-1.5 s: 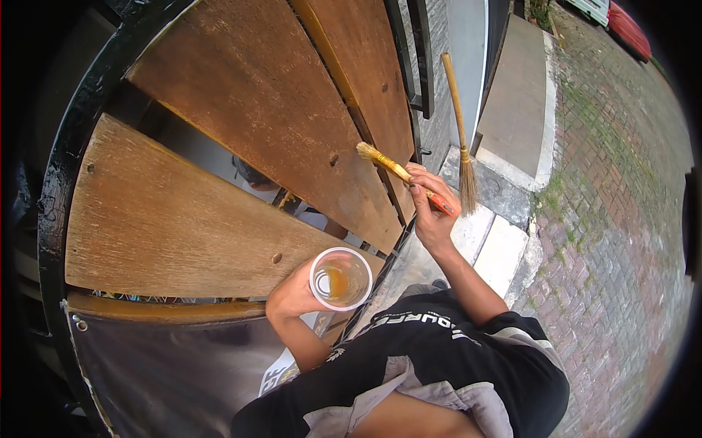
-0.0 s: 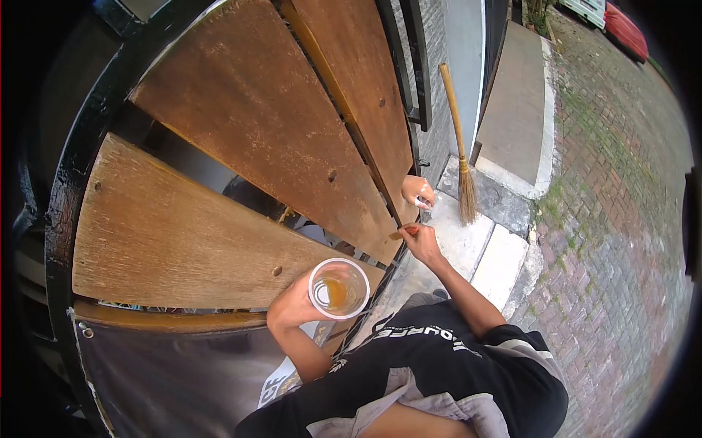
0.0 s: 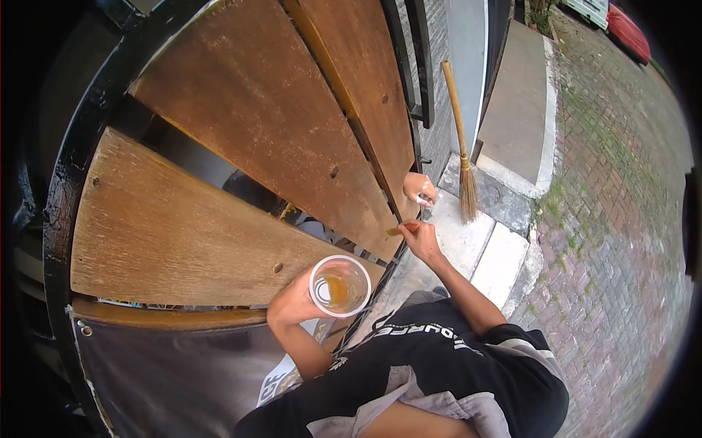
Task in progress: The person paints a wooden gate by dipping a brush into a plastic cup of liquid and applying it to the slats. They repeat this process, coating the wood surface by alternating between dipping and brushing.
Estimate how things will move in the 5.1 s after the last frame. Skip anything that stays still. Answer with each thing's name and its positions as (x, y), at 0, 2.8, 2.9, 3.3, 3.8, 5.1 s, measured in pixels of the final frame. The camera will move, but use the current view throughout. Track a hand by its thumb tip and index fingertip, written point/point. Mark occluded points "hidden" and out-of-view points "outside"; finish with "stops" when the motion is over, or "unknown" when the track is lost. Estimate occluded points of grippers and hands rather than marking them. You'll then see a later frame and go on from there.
paintbrush with orange-tipped handle: (403, 229) (395, 214) (395, 211) (418, 255) (373, 300) (382, 265)
right hand: (400, 225)/(402, 225) (398, 221)/(394, 218) (400, 218)/(397, 214) (439, 255)/(439, 243) (383, 308)/(376, 305) (392, 245)/(389, 249)

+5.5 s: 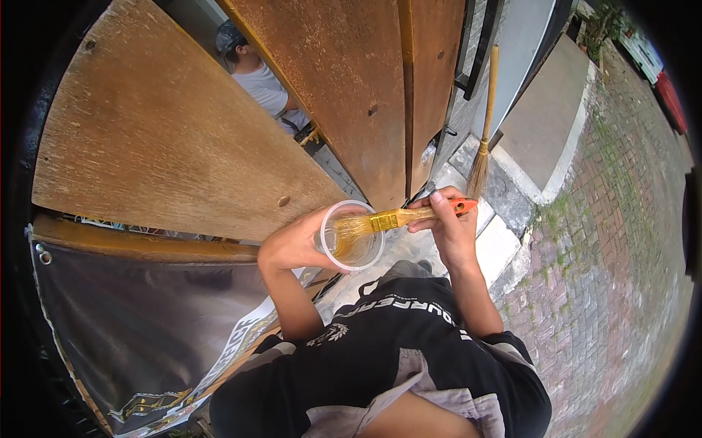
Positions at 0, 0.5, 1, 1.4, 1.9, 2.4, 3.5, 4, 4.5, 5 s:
clear plastic cup: (351, 235) (351, 235) (351, 229) (351, 232) (352, 234) (349, 236) (344, 231) (304, 253) (273, 250) (275, 252)
paintbrush with orange-tipped handle: (406, 217) (411, 212) (393, 241) (405, 221) (420, 202) (437, 173) (417, 172) (413, 193) (403, 202) (394, 203)
left hand: (350, 276)/(364, 212) (349, 274)/(362, 212) (350, 269)/(358, 206) (348, 271)/(358, 208) (346, 274)/(358, 210) (344, 277)/(361, 214) (345, 273)/(356, 208) (323, 293)/(315, 217) (290, 307)/(281, 210) (295, 304)/(286, 207)
right hand: (434, 193)/(427, 201) (430, 195)/(425, 202) (382, 250)/(393, 241) (409, 219)/(414, 215) (454, 182)/(443, 190) (457, 174)/(452, 174) (441, 180)/(435, 178) (418, 198)/(419, 195) (406, 212)/(406, 204) (399, 219)/(399, 210)

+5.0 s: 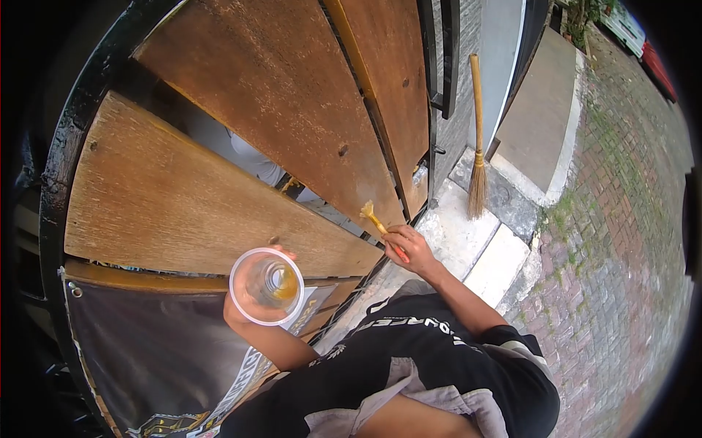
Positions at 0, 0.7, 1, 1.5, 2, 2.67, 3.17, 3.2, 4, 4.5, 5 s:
paintbrush with orange-tipped handle: (383, 230) (393, 245) (392, 237) (420, 236) (411, 186) (397, 210) (412, 243) (412, 243) (400, 244) (393, 212) (402, 189)
right hand: (390, 245)/(388, 237) (396, 253)/(392, 245) (399, 244)/(396, 238) (417, 236)/(417, 234) (429, 199)/(421, 191) (400, 221)/(398, 214) (409, 247)/(405, 242) (410, 246)/(406, 241) (401, 249)/(396, 243) (398, 234)/(395, 226) (402, 211)/(403, 202)

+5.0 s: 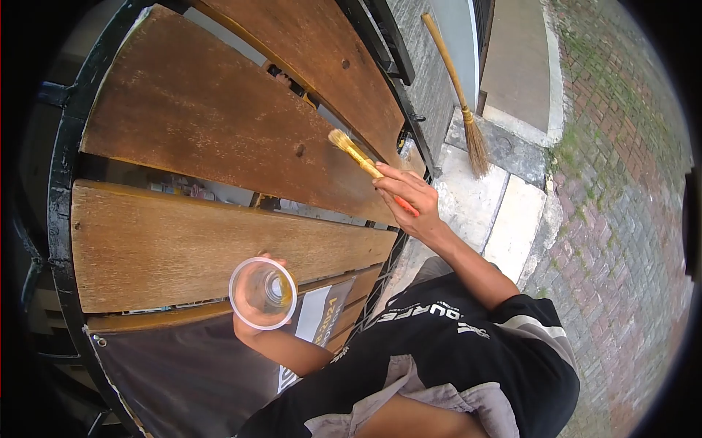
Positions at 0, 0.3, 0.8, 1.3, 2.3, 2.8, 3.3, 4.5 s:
clear plastic cup: (263, 292) hidden hidden hidden hidden hidden hidden (288, 296)
paintbrush with orange-tipped handle: (372, 170) (389, 184) (392, 145) (404, 180) (388, 160) (398, 176) (435, 194) (292, 315)
right hand: (379, 191)/(376, 182) (396, 199)/(394, 192) (416, 155)/(407, 148) (409, 181)/(406, 176) (405, 167)/(398, 160) (407, 179)/(402, 173) (435, 192)/(434, 190) (304, 326)/(291, 317)

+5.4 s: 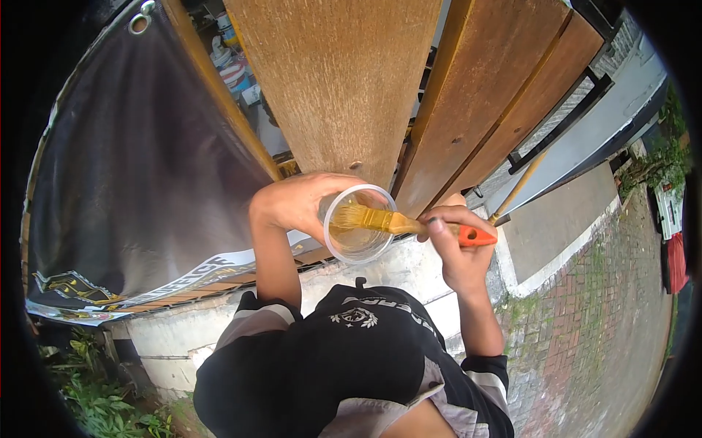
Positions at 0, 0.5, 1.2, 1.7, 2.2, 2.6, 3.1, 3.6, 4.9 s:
paintbrush with orange-tipped handle: (415, 226) (385, 250) (398, 226) (401, 224) (423, 230) (428, 232) (410, 243) (401, 253) (403, 227)
right hand: (427, 222)/(425, 217) (384, 251)/(387, 244) (429, 211)/(412, 217) (436, 213)/(420, 216) (459, 229)/(446, 228) (463, 230)/(451, 229) (412, 256)/(414, 244) (406, 268)/(404, 254) (432, 218)/(418, 216)

